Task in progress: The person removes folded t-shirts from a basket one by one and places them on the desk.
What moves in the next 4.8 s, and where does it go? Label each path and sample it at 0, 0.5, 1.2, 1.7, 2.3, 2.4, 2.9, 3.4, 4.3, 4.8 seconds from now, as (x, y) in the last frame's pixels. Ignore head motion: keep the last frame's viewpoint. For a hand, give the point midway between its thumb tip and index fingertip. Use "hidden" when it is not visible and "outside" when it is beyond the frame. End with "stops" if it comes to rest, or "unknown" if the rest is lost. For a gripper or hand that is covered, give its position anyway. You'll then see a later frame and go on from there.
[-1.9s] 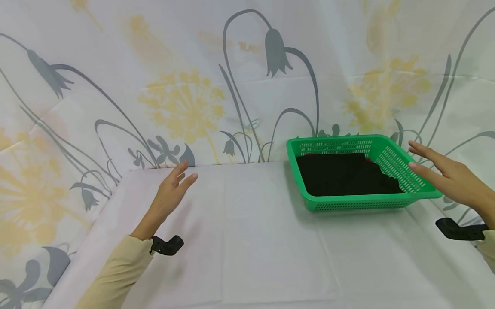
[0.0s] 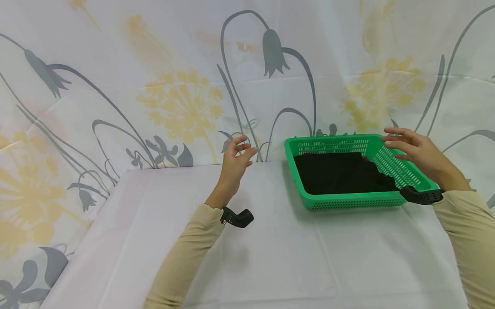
left hand: (254, 143) (269, 146) (295, 149) (307, 152) (317, 153) (318, 154) (323, 157) (321, 159) (325, 167) (327, 166)
right hand: (386, 137) (383, 140) (376, 144) (372, 148) (371, 152) (371, 152) (369, 157) (368, 159) (370, 165) (370, 165)

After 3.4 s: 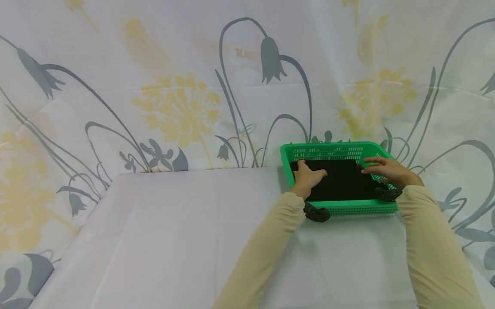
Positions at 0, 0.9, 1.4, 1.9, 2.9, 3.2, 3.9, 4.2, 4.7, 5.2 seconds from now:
left hand: (317, 165) (320, 172) (323, 171) (324, 174) (324, 173) (325, 172) (323, 165) (320, 163) (317, 160) (317, 156)
right hand: (362, 166) (365, 172) (365, 171) (360, 173) (358, 176) (359, 174) (361, 167) (359, 167) (358, 163) (361, 160)

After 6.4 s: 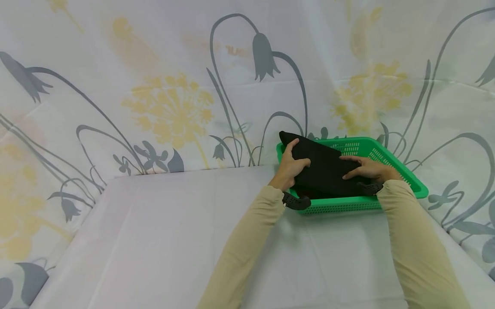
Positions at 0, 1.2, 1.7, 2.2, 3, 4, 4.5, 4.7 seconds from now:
black folded t-shirt: (325, 171) (323, 170) (322, 166) (322, 159) (318, 155) (305, 156) (297, 161) (290, 164)
left hand: (305, 151) (302, 151) (298, 147) (295, 144) (289, 141) (273, 143) (264, 148) (257, 151)
right hand: (342, 166) (340, 166) (340, 158) (345, 148) (346, 142) (335, 143) (327, 147) (321, 149)

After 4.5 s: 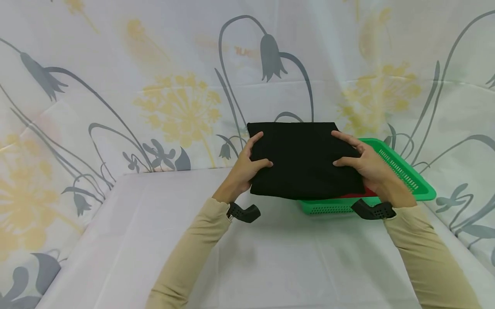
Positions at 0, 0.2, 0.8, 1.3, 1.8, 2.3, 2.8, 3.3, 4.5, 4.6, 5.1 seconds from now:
black folded t-shirt: (302, 160) (296, 163) (277, 167) (258, 172) (239, 179) (226, 183) (218, 187) (214, 190) (208, 193) stops
left hand: (270, 147) (263, 151) (243, 157) (220, 162) (204, 169) (193, 174) (188, 177) (187, 181) (181, 186) (182, 187) (180, 192)
right hand: (333, 147) (327, 149) (311, 154) (294, 158) (274, 166) (260, 170) (250, 174) (245, 177) (238, 181) stops

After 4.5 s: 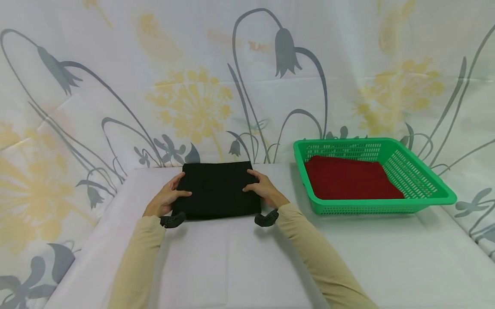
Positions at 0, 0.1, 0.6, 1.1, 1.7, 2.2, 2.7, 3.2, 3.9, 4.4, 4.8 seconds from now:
left hand: (191, 182) (191, 183) (190, 188) (189, 191) (188, 194) (184, 193) (193, 192) (206, 185) (232, 173) (262, 163) (281, 158)
right hand: (247, 178) (247, 178) (247, 181) (247, 183) (251, 181) (257, 182) (261, 181) (275, 175) (311, 164) (331, 163) (350, 154)

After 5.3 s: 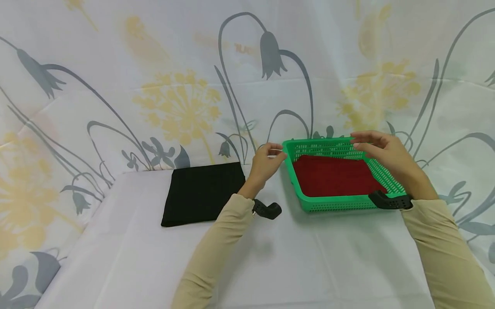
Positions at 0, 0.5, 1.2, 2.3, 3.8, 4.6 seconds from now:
left hand: (286, 151) (302, 153) (317, 155) (317, 166) (315, 170) (321, 172)
right hand: (353, 141) (368, 139) (366, 146) (369, 160) (368, 175) (364, 174)

